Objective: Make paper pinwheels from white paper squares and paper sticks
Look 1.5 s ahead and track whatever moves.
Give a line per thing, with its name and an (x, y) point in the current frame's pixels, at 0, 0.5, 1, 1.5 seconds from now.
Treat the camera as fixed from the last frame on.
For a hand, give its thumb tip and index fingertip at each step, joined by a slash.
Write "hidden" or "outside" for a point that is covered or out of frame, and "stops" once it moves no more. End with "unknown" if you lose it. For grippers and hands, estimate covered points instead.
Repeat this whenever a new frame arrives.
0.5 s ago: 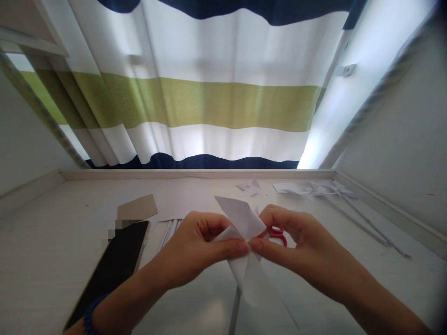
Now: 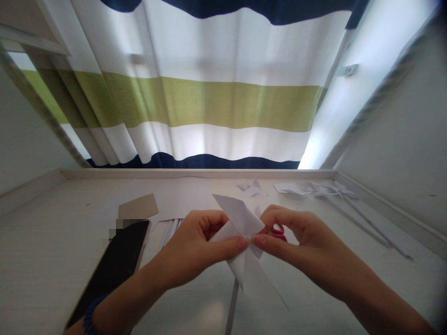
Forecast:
right hand: (254, 239)/(265, 247) (252, 242)/(262, 249) (250, 242)/(260, 249) (251, 241)/(261, 204)

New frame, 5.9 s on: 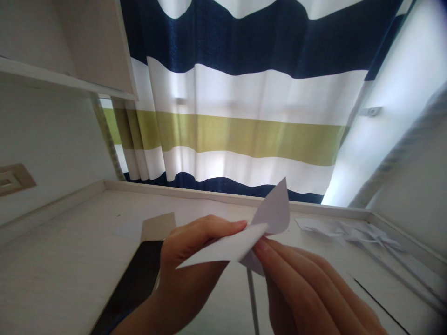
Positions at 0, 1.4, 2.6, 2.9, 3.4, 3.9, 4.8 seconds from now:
white paper pinwheel: (256, 233) (254, 232) (255, 231) (254, 231) (251, 229) (239, 257) outside
left hand: (244, 246)/(250, 233) (246, 237)/(253, 227) (242, 236)/(253, 236) (241, 237)/(253, 232) (245, 233)/(250, 229) (237, 254)/(230, 255) outside
right hand: (261, 267)/(252, 248) (260, 250)/(257, 241) (253, 247)/(253, 250) (253, 248)/(252, 255) (255, 244)/(255, 250) (298, 297)/(297, 302) outside

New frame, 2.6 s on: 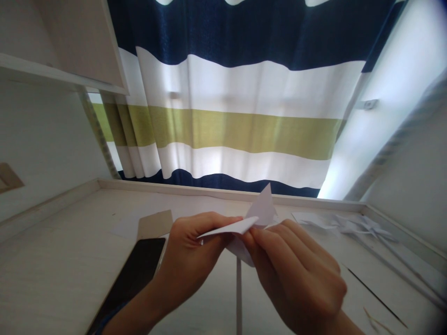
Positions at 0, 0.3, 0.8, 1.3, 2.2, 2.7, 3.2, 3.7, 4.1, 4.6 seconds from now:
white paper pinwheel: (249, 226) (249, 226) (246, 225) (236, 252) outside (269, 333) (271, 328) (274, 331) (272, 328) (272, 326)
left hand: (237, 232)/(247, 232) (235, 233)/(248, 227) (240, 229)/(245, 224) (233, 249)/(227, 251) outside outside/(266, 318) outside outside outside outside
right hand: (248, 242)/(247, 246) (248, 243)/(247, 250) (250, 240)/(250, 246) (294, 289)/(293, 294) outside outside outside outside outside outside

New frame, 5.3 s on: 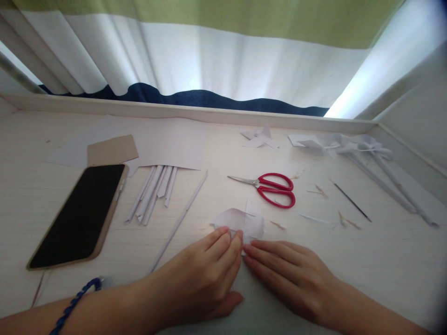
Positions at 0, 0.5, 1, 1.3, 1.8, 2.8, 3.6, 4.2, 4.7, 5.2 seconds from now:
left hand: (245, 293)/(242, 251) (243, 296)/(243, 253) (243, 299)/(247, 251) stops
right hand: (272, 282)/(247, 264) (285, 235)/(271, 224) (257, 229)/(254, 232) (255, 226)/(253, 229) (254, 225)/(251, 228) (255, 231)/(250, 233) (258, 246)/(244, 237) (258, 250)/(244, 237) (260, 249)/(245, 238) (260, 254)/(246, 239)

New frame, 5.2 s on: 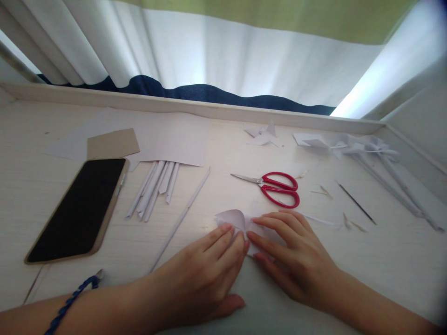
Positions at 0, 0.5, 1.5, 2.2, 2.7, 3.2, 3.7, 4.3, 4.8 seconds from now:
left hand: (247, 300)/(248, 249) (245, 298)/(249, 251) (227, 320)/(245, 248) (221, 312)/(246, 245) (222, 310)/(245, 245) (222, 313)/(244, 244) (223, 315)/(240, 253) (221, 314)/(237, 249) (224, 310)/(236, 251)
right hand: (263, 254)/(249, 239) (260, 263)/(247, 236) (266, 275)/(254, 232) (266, 262)/(248, 235) (269, 259)/(251, 238) (269, 258)/(251, 237) (270, 259)/(250, 237) (262, 222)/(253, 217) (254, 231)/(251, 216)

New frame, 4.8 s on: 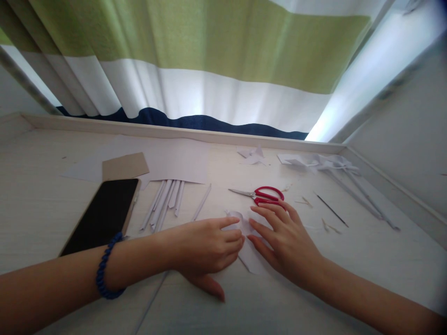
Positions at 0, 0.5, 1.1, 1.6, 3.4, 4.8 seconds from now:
left hand: (231, 305)/(238, 255) (231, 307)/(235, 257) (233, 316)/(232, 255) (234, 315)/(234, 252) (229, 316)/(235, 253) (228, 319)/(236, 254)
right hand: (252, 236)/(248, 224) (258, 222)/(238, 219) (250, 229)/(255, 221) (248, 233)/(254, 228) (231, 210)/(235, 206) (258, 230)/(256, 229)

